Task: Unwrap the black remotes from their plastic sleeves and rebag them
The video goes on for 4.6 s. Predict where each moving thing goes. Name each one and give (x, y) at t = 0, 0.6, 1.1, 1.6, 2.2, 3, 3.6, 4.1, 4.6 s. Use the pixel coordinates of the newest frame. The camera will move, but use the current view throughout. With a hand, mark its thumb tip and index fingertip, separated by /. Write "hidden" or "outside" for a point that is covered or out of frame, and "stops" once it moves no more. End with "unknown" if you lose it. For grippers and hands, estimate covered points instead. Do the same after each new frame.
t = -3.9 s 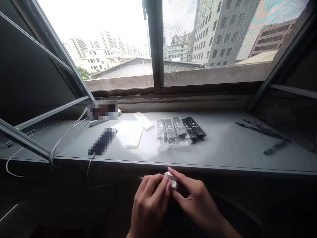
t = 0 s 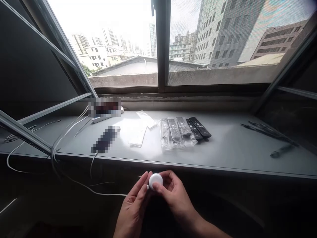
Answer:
white earbud charging case: (156, 182) (105, 160) (91, 129) (89, 129) stops
white charging cable: (77, 182) (55, 163) (68, 168) (68, 163) (68, 158) stops
clear plastic sleeve: (147, 119) (147, 119) (147, 119) (147, 119) (147, 119) (145, 113) (153, 111) (175, 107) (176, 112)
left hand: (145, 186)/(146, 175) (96, 163)/(96, 158) (85, 128)/(89, 127) unknown
right hand: (154, 184)/(158, 179) (147, 197)/(147, 183) (166, 180)/(163, 173) (185, 159)/(178, 154) (189, 126)/(187, 125) (191, 125)/(188, 123) (192, 121)/(188, 118) (177, 107)/(177, 106) (181, 115)/(177, 115)

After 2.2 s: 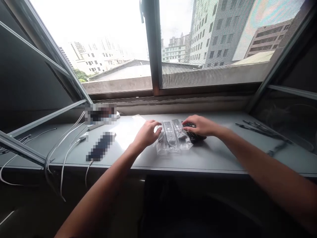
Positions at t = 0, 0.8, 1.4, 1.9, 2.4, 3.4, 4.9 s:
clear plastic sleeve: (140, 121) (139, 118) (147, 116) (167, 111) (168, 116) (168, 113) (164, 114)
left hand: (160, 128)/(162, 126) (152, 127)/(152, 125) (153, 120)/(155, 118) (171, 106)/(169, 105) (169, 112)/(169, 113) (169, 112)/(166, 110) (159, 111)/(156, 109)
right hand: (184, 129)/(182, 127) (186, 127)/(183, 126) (186, 123)/(183, 121) (171, 111)/(171, 110) (175, 119)/(171, 119) (172, 122)/(167, 115) (170, 127)/(165, 121)

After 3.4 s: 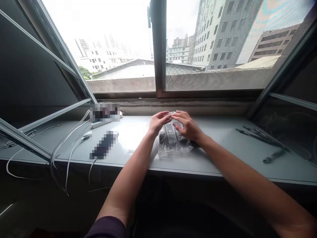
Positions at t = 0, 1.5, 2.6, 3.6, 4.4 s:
clear plastic sleeve: (171, 116) (167, 117) (161, 118) (160, 117) (158, 116)
left hand: (172, 115)/(169, 112) (162, 113)/(159, 110) (161, 111)/(159, 110) (163, 112)/(163, 111) (155, 111)/(154, 111)
right hand: (174, 124)/(169, 118) (171, 129)/(167, 123) (169, 134)/(164, 124) (168, 136)/(163, 123) (187, 123)/(186, 123)

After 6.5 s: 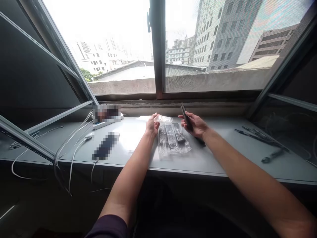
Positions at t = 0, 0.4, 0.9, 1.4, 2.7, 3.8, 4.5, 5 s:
black remote control: (186, 118) (186, 116) (183, 118) (182, 118) (177, 121) (180, 116) (174, 124) (175, 117)
clear plastic sleeve: (159, 119) (160, 119) (159, 119) (159, 119) (155, 117) (156, 117) (156, 117) (152, 117)
left hand: (157, 113)/(156, 114) (157, 113)/(156, 113) (158, 112)/(157, 112) (158, 113)/(157, 113) (150, 111)/(151, 113) (151, 112)/(151, 114) (151, 112)/(151, 113) (145, 113)/(148, 113)
right hand: (186, 112)/(181, 115) (187, 113)/(181, 114) (184, 115)/(178, 115) (183, 115)/(178, 116) (176, 120)/(175, 121) (180, 117)/(181, 116) (173, 125)/(172, 121) (178, 115)/(180, 115)

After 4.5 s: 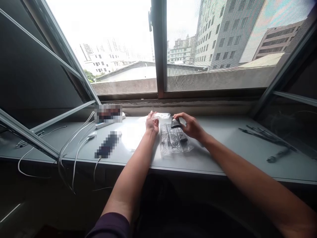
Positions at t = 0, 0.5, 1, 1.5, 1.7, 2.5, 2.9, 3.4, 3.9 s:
black remote control: (176, 122) (177, 115) (175, 118) (172, 117) (169, 116) (163, 114) (164, 114) stops
clear plastic sleeve: (158, 116) (153, 116) (153, 115) (153, 114) (151, 114) (158, 113) (161, 112) (166, 112) (165, 111)
right hand: (175, 124)/(174, 120) (180, 113)/(182, 114) (180, 115)/(184, 117) (177, 116)/(180, 116) (178, 117)/(182, 116) (176, 121)/(176, 117) (174, 123)/(178, 119) stops

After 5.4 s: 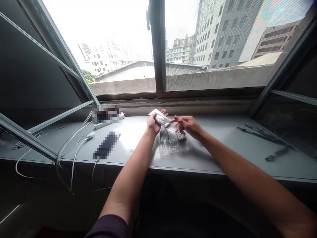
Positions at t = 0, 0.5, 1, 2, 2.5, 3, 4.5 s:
black remote control: (165, 122) (170, 128) (187, 130) stops
black remote control: (201, 138) (201, 138) (201, 138) (201, 138) (201, 134) (202, 128) hidden
clear plastic sleeve: (164, 120) (169, 126) (186, 129) (190, 134) stops
clear plastic sleeve: hidden hidden hidden hidden (137, 138) (143, 136) (174, 123)
left hand: (156, 113)/(161, 109) (164, 112)/(170, 109) (160, 112)/(159, 109) (163, 118)/(161, 115) (152, 125)/(152, 121) (161, 123)/(160, 117) (171, 118)/(172, 118)
right hand: (174, 118)/(170, 123) (171, 134)/(166, 126) (184, 131)/(183, 126) (188, 126)/(190, 126) (192, 128)/(189, 124) (195, 121)/(193, 121) (180, 115)/(179, 115)

